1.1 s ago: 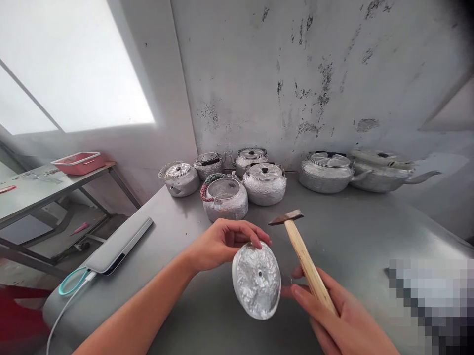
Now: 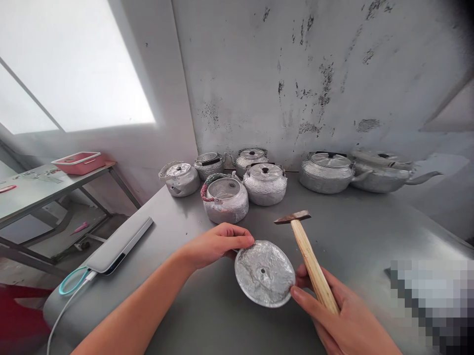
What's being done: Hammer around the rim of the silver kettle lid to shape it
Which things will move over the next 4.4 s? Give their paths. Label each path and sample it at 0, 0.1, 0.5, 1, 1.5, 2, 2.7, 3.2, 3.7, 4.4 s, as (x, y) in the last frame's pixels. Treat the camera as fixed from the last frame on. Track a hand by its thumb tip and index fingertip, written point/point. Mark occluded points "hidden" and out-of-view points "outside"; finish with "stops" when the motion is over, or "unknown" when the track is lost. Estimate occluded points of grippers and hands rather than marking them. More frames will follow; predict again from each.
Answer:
round silver kettle lid: (264, 273) (264, 273) (265, 275) (271, 283) (271, 291) (272, 290) (279, 277) stops
wooden-handled hammer: (311, 261) (311, 261) (308, 263) (307, 261) (306, 263) (309, 261) (318, 259) (320, 259) (321, 259) (317, 261)
left hand: (258, 241)/(253, 254) (258, 241)/(253, 254) (260, 241)/(253, 257) (265, 277)/(256, 266) (269, 291)/(249, 273) (274, 289)/(249, 268) (264, 248)/(255, 265) (266, 280)/(271, 273) (265, 288)/(274, 271) (262, 246)/(260, 256)
right hand: (287, 277)/(293, 279) (286, 278)/(293, 281) (283, 283)/(287, 284) (282, 292)/(287, 283) (281, 292)/(290, 281) (282, 291)/(293, 282) (289, 276)/(292, 277) (291, 275)/(292, 276) (294, 274)/(294, 273) (288, 278)/(290, 279)

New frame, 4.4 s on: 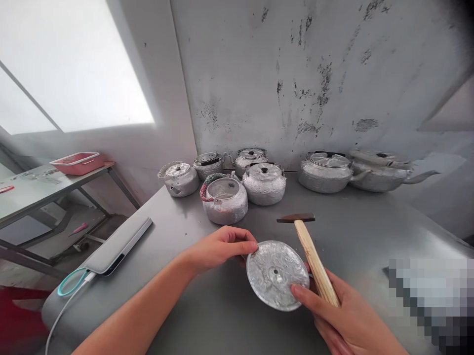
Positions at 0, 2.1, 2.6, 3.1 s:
round silver kettle lid: (277, 275) (259, 258) (255, 249) (256, 248)
wooden-handled hammer: (315, 260) hidden hidden (289, 270)
left hand: (260, 246)/(258, 255) (253, 248)/(259, 232) (246, 252)/(254, 224) (264, 277)/(257, 222)

